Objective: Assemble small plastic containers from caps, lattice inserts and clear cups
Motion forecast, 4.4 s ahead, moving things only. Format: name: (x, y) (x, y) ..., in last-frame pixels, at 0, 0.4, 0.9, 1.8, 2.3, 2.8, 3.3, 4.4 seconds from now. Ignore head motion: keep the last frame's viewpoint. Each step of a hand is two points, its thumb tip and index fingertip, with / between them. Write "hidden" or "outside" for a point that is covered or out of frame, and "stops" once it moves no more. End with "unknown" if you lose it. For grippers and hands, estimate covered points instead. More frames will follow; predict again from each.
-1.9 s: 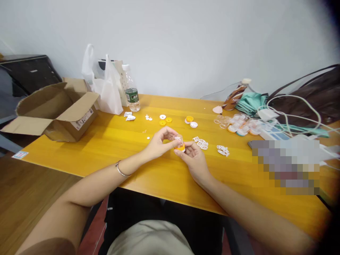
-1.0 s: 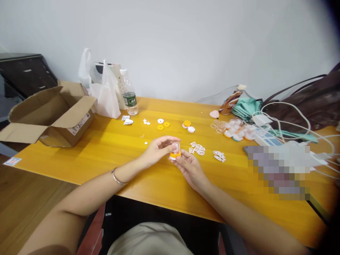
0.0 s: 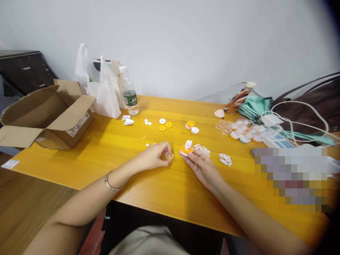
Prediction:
white lattice insert: (189, 145) (186, 148) (182, 152) (177, 154) (176, 155) (176, 157) (176, 156) hidden
orange cap: (186, 151) (184, 156) (183, 161) (182, 159) (182, 159) (182, 161) (182, 160) (179, 150)
white round cap: (184, 154) (183, 159) (182, 166) (184, 163) (185, 163) (185, 163) (186, 163) (184, 155)
left hand: (169, 161)/(170, 154) (179, 164)/(184, 152) (180, 162)/(182, 146) (180, 164)/(187, 154) (181, 165)/(185, 154) (181, 167)/(184, 156) (183, 166)/(187, 156) (180, 155)/(182, 146)
right hand: (188, 153)/(187, 148) (187, 157)/(181, 152) (187, 161)/(180, 158) (186, 159)/(180, 157) (187, 158)/(182, 157) (187, 156)/(180, 163) (187, 155)/(180, 159) (189, 153)/(184, 152)

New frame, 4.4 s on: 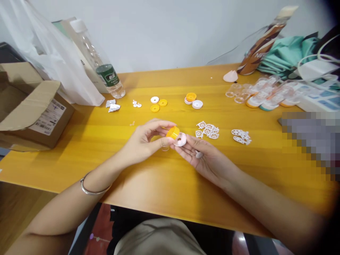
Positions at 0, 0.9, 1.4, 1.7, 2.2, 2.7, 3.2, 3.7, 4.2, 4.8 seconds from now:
orange cap: (173, 134) (177, 172) stops
white round cap: (181, 140) (186, 134) (184, 136) (186, 134) (184, 138) (183, 139) (181, 138) (183, 139) (179, 148) (180, 147)
small white peg: (199, 154) (201, 151) (200, 158) (189, 148) (179, 141) (181, 138) (181, 139) (181, 142) (181, 145) hidden
left hand: (174, 141)/(176, 127) (191, 163)/(197, 153) (192, 161)/(198, 159) (180, 153)/(185, 150) (175, 149)/(176, 149) (172, 150)/(176, 148) (173, 148)/(177, 146) (173, 150)/(181, 146) (176, 148)/(180, 145) (172, 153)/(178, 151)
right hand: (187, 135)/(180, 136) (193, 131)/(185, 124) (190, 133)/(185, 124) (195, 132)/(188, 123) (192, 142)/(189, 129) (191, 144)/(187, 130) (187, 144)/(184, 132) (187, 141)/(188, 132) (179, 147)/(183, 139) (182, 145)/(184, 139)

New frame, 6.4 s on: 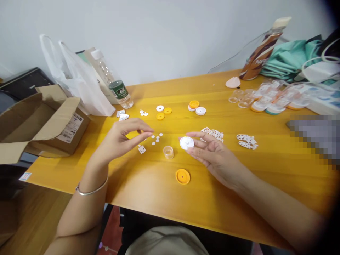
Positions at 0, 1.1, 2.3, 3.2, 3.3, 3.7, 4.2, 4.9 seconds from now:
orange cap: (183, 176) (183, 176) (183, 176) (185, 175) (184, 174) (177, 161) (174, 144) (174, 146)
white round cap: (186, 143) (183, 148) (184, 156) (187, 146) (187, 146) (189, 144) (187, 147) (186, 148)
small white peg: (186, 143) (183, 148) (184, 156) (187, 146) (187, 146) (189, 144) (187, 148) (186, 148)
left hand: (151, 137)/(154, 134) (173, 157)/(183, 154) (174, 163)/(182, 161) (184, 187)/(191, 176) (185, 185)/(194, 174) (176, 169)/(184, 145) (170, 146)/(176, 134) (174, 149)/(180, 137)
right hand: (190, 147)/(190, 135) (186, 153)/(184, 141) (189, 163)/(183, 147) (190, 152)/(187, 139) (190, 152)/(187, 139) (190, 150)/(188, 138) (188, 154)/(185, 141) (186, 154)/(183, 140)

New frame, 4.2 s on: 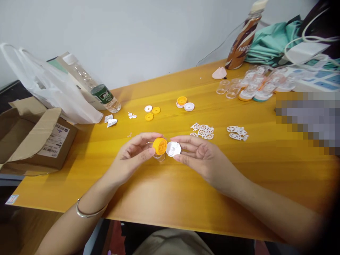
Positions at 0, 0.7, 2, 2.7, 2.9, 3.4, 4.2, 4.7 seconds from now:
white lattice insert: (130, 155) (130, 155) (130, 155) (130, 155) (130, 155) (130, 155) (153, 154) (164, 151)
orange cap: (160, 147) (161, 148) (165, 158) (164, 158) (165, 157) (169, 148) (168, 151) (169, 151)
white round cap: (173, 149) (173, 149) (172, 157) (172, 156) (172, 155) hidden hidden hidden
small white peg: (173, 149) (172, 149) (164, 158) (164, 158) (165, 157) (169, 148) hidden hidden
left hand: (154, 150)/(160, 136) (159, 152)/(165, 138) (167, 167)/(167, 150) (165, 168)/(166, 150) (164, 168)/(165, 151) (133, 155)/(132, 144) (151, 161)/(157, 151) (159, 157)/(169, 151)
right hand: (174, 156)/(171, 142) (173, 156)/(169, 141) (172, 163)/(163, 145) (170, 164)/(164, 147) (171, 164)/(162, 146) (172, 152)/(167, 138) stops

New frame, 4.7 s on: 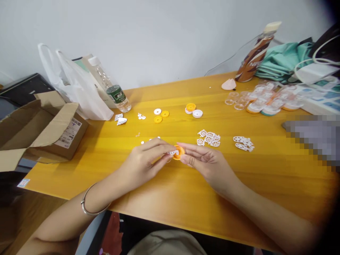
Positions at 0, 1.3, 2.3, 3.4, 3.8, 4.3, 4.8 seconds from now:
clear plastic cup: hidden (162, 156) (172, 153) (173, 152) (172, 153) stops
white lattice insert: (173, 152) (178, 142) (172, 154) (172, 154) stops
orange cap: (178, 152) (178, 149) (174, 161) (175, 163) (177, 162) (174, 165) (174, 165)
white round cap: hidden (177, 154) (174, 166) (173, 169) stops
left hand: (169, 157)/(179, 152) (165, 164)/(169, 155) (171, 159)/(173, 147) (172, 155)/(174, 146) (179, 158)/(166, 149) (169, 156)/(173, 146) (175, 160)/(175, 147)
right hand: (180, 156)/(175, 142) (182, 151)/(180, 140) (176, 164)/(170, 153) (173, 170)/(170, 160) (171, 170)/(170, 154) (173, 170)/(170, 159) (171, 172)/(169, 158)

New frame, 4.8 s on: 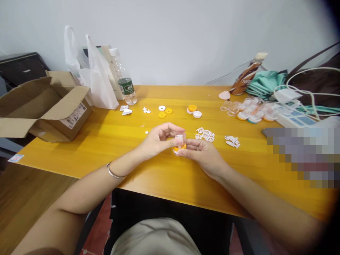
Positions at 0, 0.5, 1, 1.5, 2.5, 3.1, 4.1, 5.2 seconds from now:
left hand: (183, 142)/(183, 133) (179, 138)/(186, 130) (182, 142)/(183, 133) (183, 141)/(179, 134) (181, 141)/(176, 134) (180, 140)/(176, 136) (182, 140)/(181, 130) (181, 143)/(187, 143)

